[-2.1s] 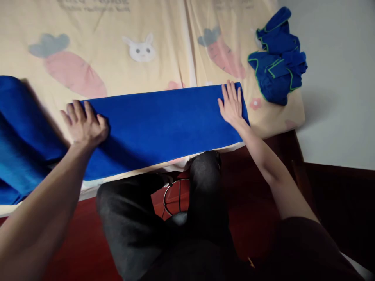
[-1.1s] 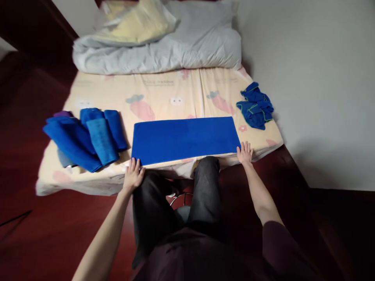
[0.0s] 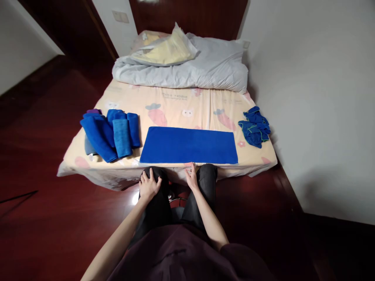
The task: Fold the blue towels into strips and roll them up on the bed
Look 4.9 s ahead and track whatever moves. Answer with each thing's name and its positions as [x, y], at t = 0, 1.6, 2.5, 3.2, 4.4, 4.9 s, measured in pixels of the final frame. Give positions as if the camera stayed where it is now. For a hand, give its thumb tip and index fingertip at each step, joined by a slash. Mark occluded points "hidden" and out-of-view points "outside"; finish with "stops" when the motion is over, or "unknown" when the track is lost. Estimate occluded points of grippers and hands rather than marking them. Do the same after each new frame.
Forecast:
blue microfiber towel: [190, 146] [190, 146] [189, 144] [195, 142] [193, 131] [185, 142]
left hand: [159, 177]/[150, 169] [195, 133]/[198, 130] unknown
right hand: [185, 170]/[191, 161] [189, 163]/[191, 160] [190, 165]/[192, 162] [199, 166]/[200, 164] [260, 115]/[267, 120] [246, 123]/[258, 122]

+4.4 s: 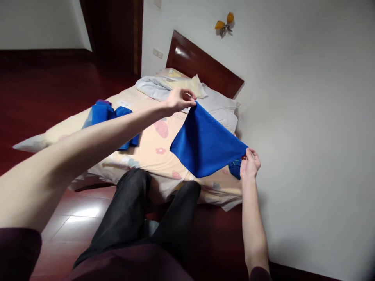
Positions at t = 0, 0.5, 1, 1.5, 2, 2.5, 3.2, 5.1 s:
blue microfiber towel: [205, 142] [199, 147] [184, 152] [188, 128] [175, 149] [175, 151] [173, 156] [172, 157]
left hand: [197, 106]/[195, 101] [173, 115]/[172, 110] [163, 124]/[162, 121] [171, 107]/[171, 103] [151, 156]/[151, 152] [152, 161]/[147, 158] [148, 170]/[141, 168] [161, 134]/[160, 132]
right hand: [247, 146]/[250, 151] [239, 147]/[245, 150] [221, 149]/[227, 151] [213, 130]/[219, 133] [188, 169]/[193, 167] [186, 171]/[192, 173] [186, 177]/[192, 178] [190, 140]/[192, 143]

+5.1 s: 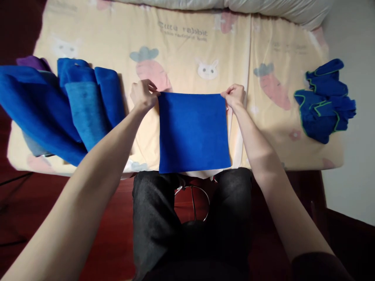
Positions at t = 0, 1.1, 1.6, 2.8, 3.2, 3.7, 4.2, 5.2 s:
blue microfiber towel: [194, 132] [193, 124] [193, 124] [194, 125] [193, 127] stops
left hand: [160, 94]/[156, 90] [179, 98]/[170, 86] [174, 166]/[172, 149] [159, 167]/[163, 158] [158, 169]/[161, 163] [155, 168]/[162, 163] [156, 165]/[162, 160] [156, 163]/[159, 159]
right hand: [219, 88]/[223, 93] [204, 99]/[206, 90] [220, 159]/[218, 146] [229, 166]/[224, 161] [227, 168]/[222, 162] [227, 166]/[219, 162] [228, 164]/[221, 159] [226, 162]/[224, 159]

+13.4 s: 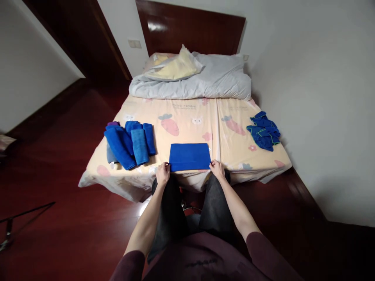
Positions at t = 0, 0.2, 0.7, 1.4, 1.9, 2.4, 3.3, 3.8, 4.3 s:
left hand: [169, 165]/[170, 164] [171, 167]/[173, 165] [173, 172]/[175, 162] [168, 171]/[173, 162] [169, 164]/[168, 162] stops

